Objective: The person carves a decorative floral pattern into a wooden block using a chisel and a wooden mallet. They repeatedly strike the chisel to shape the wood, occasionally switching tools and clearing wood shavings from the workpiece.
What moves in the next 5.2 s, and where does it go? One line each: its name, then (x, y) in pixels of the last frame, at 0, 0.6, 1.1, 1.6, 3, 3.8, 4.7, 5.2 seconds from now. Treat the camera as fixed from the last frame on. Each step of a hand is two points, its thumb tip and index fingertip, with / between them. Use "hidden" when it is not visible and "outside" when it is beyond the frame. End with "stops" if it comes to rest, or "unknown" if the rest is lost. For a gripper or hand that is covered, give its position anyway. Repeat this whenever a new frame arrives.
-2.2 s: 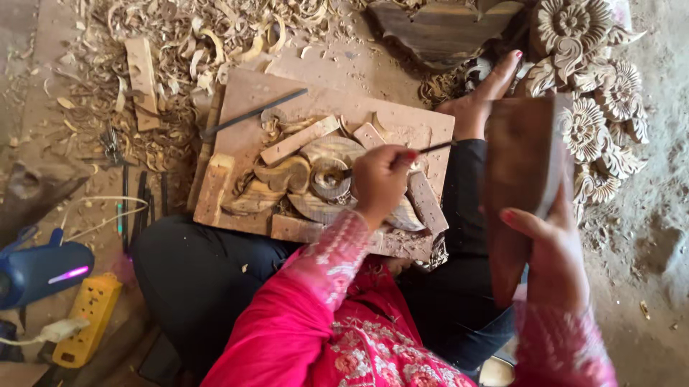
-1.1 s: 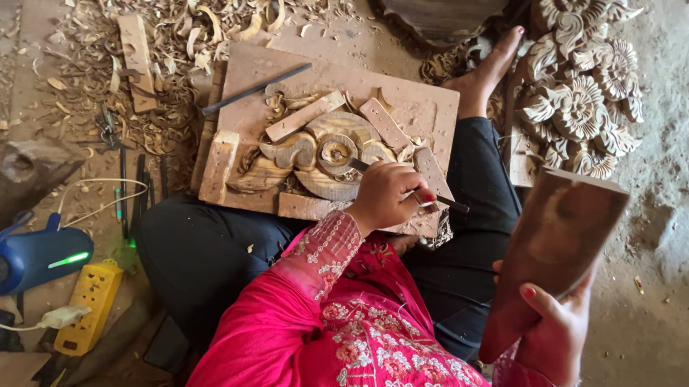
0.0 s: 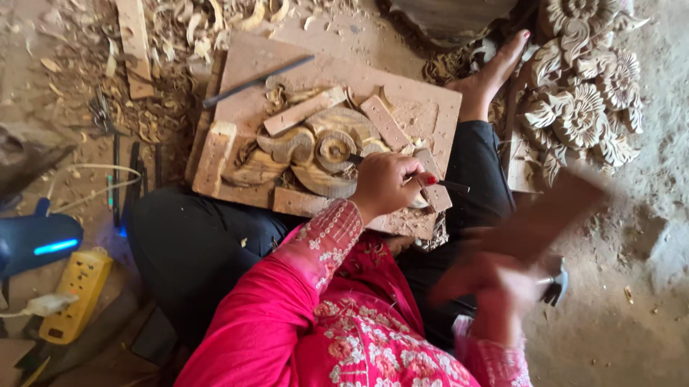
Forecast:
wooden mallet: (533, 228) (523, 247) (525, 260) (555, 317) (440, 276) (366, 343) (418, 214) (418, 212)
wide steel chisel: (409, 174) (412, 214) (390, 204) (388, 202) (351, 231) (349, 218) (259, 167) (272, 188)
left hand: (435, 182)/(415, 183) (441, 232)/(424, 232) (413, 209)/(398, 215) (411, 199)/(391, 211) (368, 242)/(350, 246) (364, 228)/(345, 227) (272, 167)/(270, 162) (286, 186)/(273, 183)
right hand: (498, 262)/(530, 219) (494, 272)/(538, 226) (495, 300)/(523, 249) (422, 321)/(438, 304) (413, 330)/(486, 290) (371, 356)/(382, 351) (405, 263)/(438, 212) (406, 256)/(437, 207)

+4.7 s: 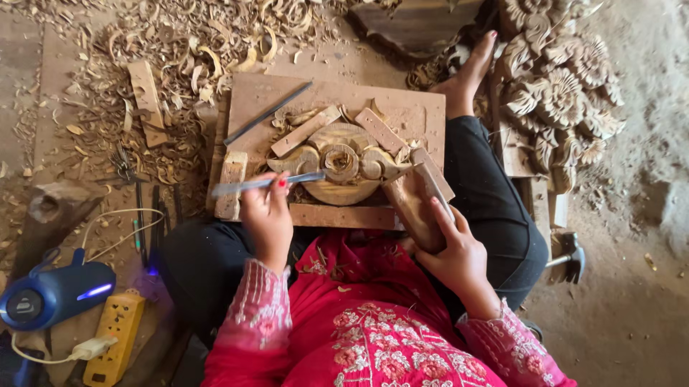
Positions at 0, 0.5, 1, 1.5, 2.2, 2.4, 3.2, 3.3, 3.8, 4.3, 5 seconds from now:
wooden mallet: (418, 204) (417, 203) (417, 201) (312, 150) (280, 178) (322, 164) (428, 218) (428, 219) (423, 245) (396, 326) (378, 289)
wide steel chisel: (269, 183) (282, 202) (289, 201) hidden hidden hidden (328, 233) (330, 232) (339, 224) (339, 217) (259, 140)
left hand: (280, 181)/(277, 177) (294, 198)/(282, 197) (305, 195)/(294, 191) (320, 199)/(311, 183) (323, 199)/(319, 187) (325, 192)/(323, 180) (338, 225)/(334, 220) (339, 221)/(338, 217) (351, 216)/(345, 207) (349, 208)/(344, 204) (286, 129)/(286, 132)
right hand: (415, 253)/(435, 199) (414, 246)/(433, 194) (416, 241)/(440, 184) (304, 174)/(258, 206) (286, 223)/(222, 243) (325, 196)/(275, 221) (433, 263)/(458, 207) (433, 262)/(458, 207) (436, 293)/(462, 231) (419, 355)/(445, 307) (407, 334)/(405, 286)

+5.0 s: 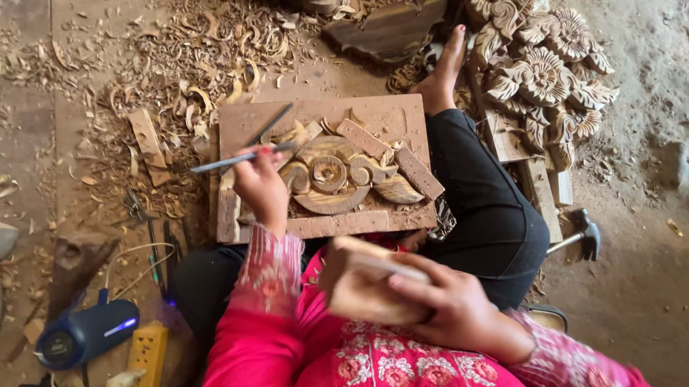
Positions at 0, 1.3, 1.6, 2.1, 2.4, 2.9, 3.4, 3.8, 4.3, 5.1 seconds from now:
wooden mallet: (371, 283) (455, 221) (441, 208) (424, 183) (416, 178) (391, 117) (365, 91) (346, 71) (387, 54) (388, 54)
wide steel chisel: (245, 158) (249, 176) (253, 169) (260, 149) (260, 147) (269, 136) (290, 125) (271, 152) (315, 103) (295, 160)
left hand: (269, 144)/(270, 147) (265, 169)/(260, 168) (266, 166)/(262, 165) (272, 147)/(270, 148) (275, 145)/(272, 146) (287, 139)/(286, 140) (308, 134)/(303, 136) (292, 149)/(292, 149) (320, 119)/(317, 120) (308, 148)/(306, 150)
right hand: (407, 323)/(394, 277) (449, 272)/(489, 220) (439, 256)/(474, 202) (425, 232)/(460, 175) (420, 225)/(453, 165) (393, 169)/(431, 86) unknown

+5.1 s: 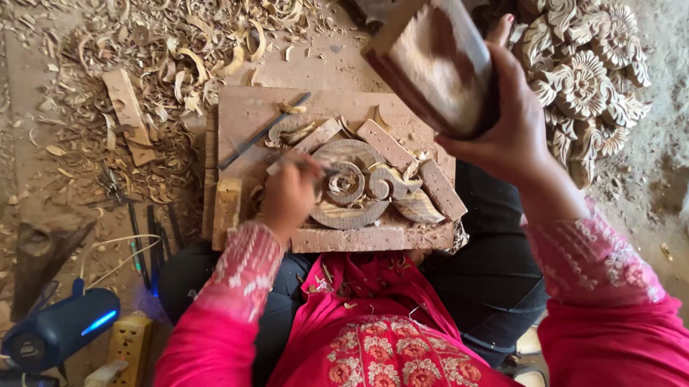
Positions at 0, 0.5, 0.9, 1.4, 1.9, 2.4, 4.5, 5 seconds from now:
wooden mallet: (433, 67) (483, 79) (481, 59) (443, 184) (433, 214) (431, 213) (460, 195) (465, 207)
wide steel chisel: (301, 170) (376, 104) (389, 115) (236, 147) (339, 178) hidden hidden hidden
left hand: (317, 157)/(315, 158) (368, 132)/(364, 124) (367, 147)/(366, 137) (267, 146)/(269, 143) (335, 170)/(335, 172) (314, 144)/(303, 147) (204, 256)/(192, 258) (174, 264)/(180, 263)
right hand: (438, 135)/(484, 46) (475, 149)/(537, 74) (476, 120)/(532, 42) (447, 233)/(485, 168) (437, 259)/(466, 201) (436, 258)/(465, 200) (456, 228)/(486, 169) (460, 248)/(498, 195)

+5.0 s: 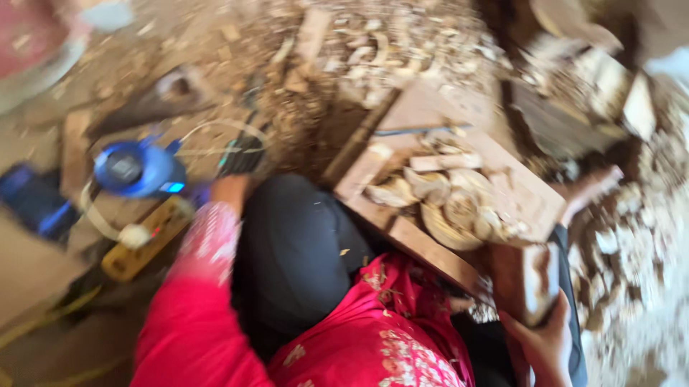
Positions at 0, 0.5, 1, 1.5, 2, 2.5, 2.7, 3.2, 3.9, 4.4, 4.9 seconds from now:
wooden mallet: (524, 285) (516, 280) (516, 286) (515, 290) (524, 277) (528, 279) (528, 278) (647, 203) (625, 226) (625, 237) (631, 238)
thin dark steel chisel: (420, 130) (420, 130) (420, 130) (424, 133) (427, 144) (444, 184) (460, 205) (437, 181) (410, 153) (451, 190) (466, 198)
left hand: (242, 182)/(243, 185) (222, 183)/(213, 179) (250, 170)/(237, 175) (430, 135)/(425, 136) (437, 159)/(438, 153) (462, 195)/(456, 189) (480, 208)/(477, 202) (496, 207)/(497, 207) (430, 154)/(426, 155) (470, 197)/(460, 192) (483, 204)/(475, 201)
right hand: (504, 316)/(557, 291) (498, 313)/(554, 286) (495, 317)/(550, 292) (497, 321)/(549, 295) (507, 316)/(558, 285) (513, 320)/(565, 286) (514, 320)/(564, 286) (619, 259)/outside (581, 281)/(687, 244) (584, 289)/(686, 260) (590, 295)/outside

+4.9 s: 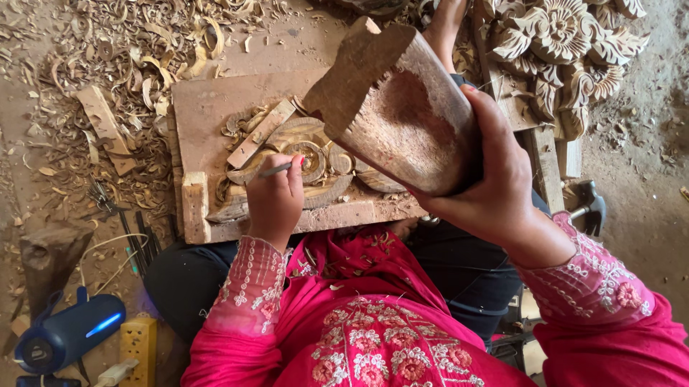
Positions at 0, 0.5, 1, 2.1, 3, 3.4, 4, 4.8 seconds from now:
wooden mallet: (396, 110) (340, 119) (358, 127) (426, 178) (420, 136) (481, 150) (494, 166) (425, 175)
thin dark steel chisel: (280, 168) (288, 164) (296, 161) (373, 178) (366, 163) (363, 156) (356, 148) (284, 146)
left hand: (301, 158)/(291, 163) (308, 153)/(306, 162) (301, 164)/(300, 146) (387, 184)/(386, 186) (314, 135)/(329, 139) (376, 154)/(372, 158) (351, 144)/(361, 148) (280, 160)/(286, 159)
right hand: (417, 188)/(473, 94) (387, 162)/(385, 116) (400, 178)/(411, 112) (428, 226)/(456, 156) (420, 212)/(449, 88) (464, 209)/(523, 104) (437, 217)/(465, 104) (426, 214)/(443, 135)

